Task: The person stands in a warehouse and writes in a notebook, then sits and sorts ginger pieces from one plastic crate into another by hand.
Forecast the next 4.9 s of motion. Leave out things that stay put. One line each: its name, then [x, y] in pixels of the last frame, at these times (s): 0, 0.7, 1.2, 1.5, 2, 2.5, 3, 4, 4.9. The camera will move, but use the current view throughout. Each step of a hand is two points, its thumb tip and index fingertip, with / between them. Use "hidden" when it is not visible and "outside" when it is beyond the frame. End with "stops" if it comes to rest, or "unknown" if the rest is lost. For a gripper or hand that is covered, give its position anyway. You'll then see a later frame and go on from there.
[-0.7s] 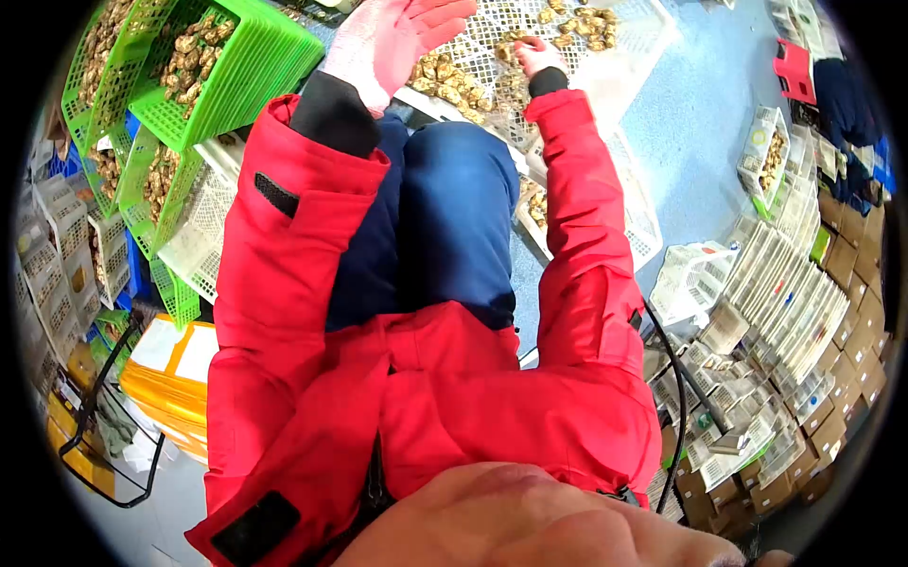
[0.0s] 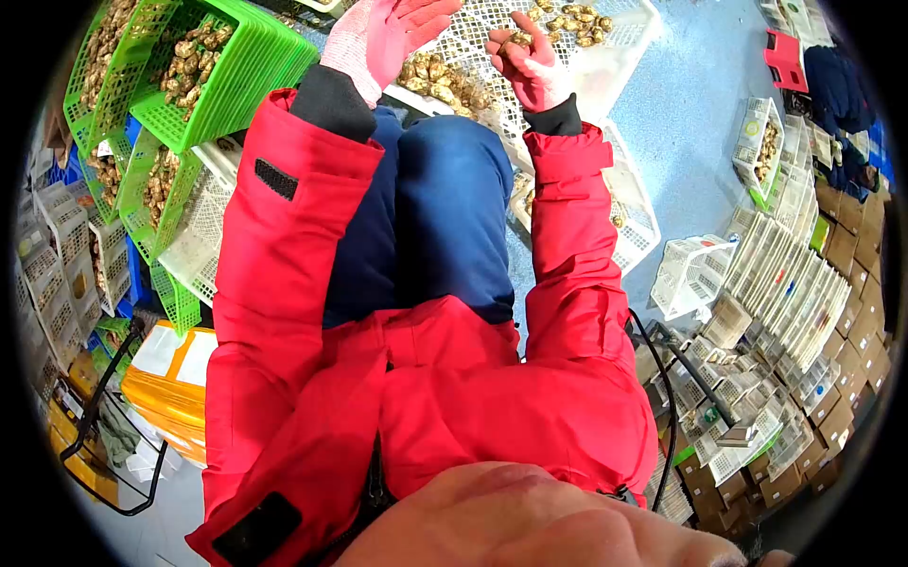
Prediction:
small knobby ginger piece: [521, 40] [590, 17] hidden hidden hidden hidden hidden hidden hidden
small knobby ginger piece: hidden hidden [586, 14] [587, 11] [568, 29] [542, 66] [539, 73] [477, 98] hidden
right hand: [518, 50]/[516, 18] [589, 19]/[599, 16] [584, 25]/[600, 24] [584, 19]/[598, 14] [589, 31]/[578, 3] [566, 63]/[547, 36] [545, 77]/[528, 51] [476, 89]/[474, 67] [547, 23]/[530, 22]

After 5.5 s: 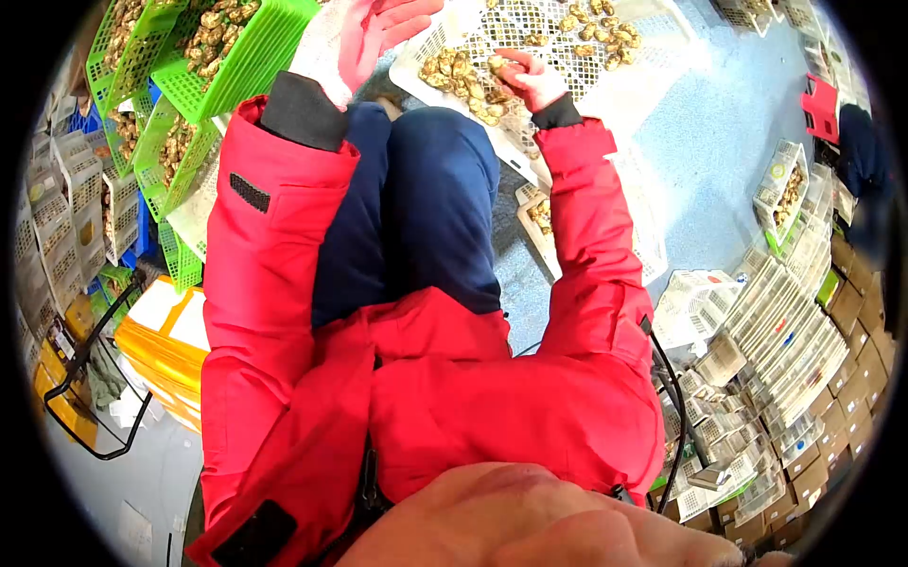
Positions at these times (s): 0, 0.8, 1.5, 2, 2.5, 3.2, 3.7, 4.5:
small knobby ginger piece: [498, 65] [502, 76] [498, 86] [508, 88] [504, 81] [492, 95] [487, 69] [483, 76]
right hand: [513, 76]/[497, 54] [511, 85]/[490, 62] [497, 95]/[498, 79] [521, 77]/[515, 74] [511, 87]/[495, 57] [493, 95]/[489, 94] [509, 73]/[486, 60] [479, 76]/[497, 65]

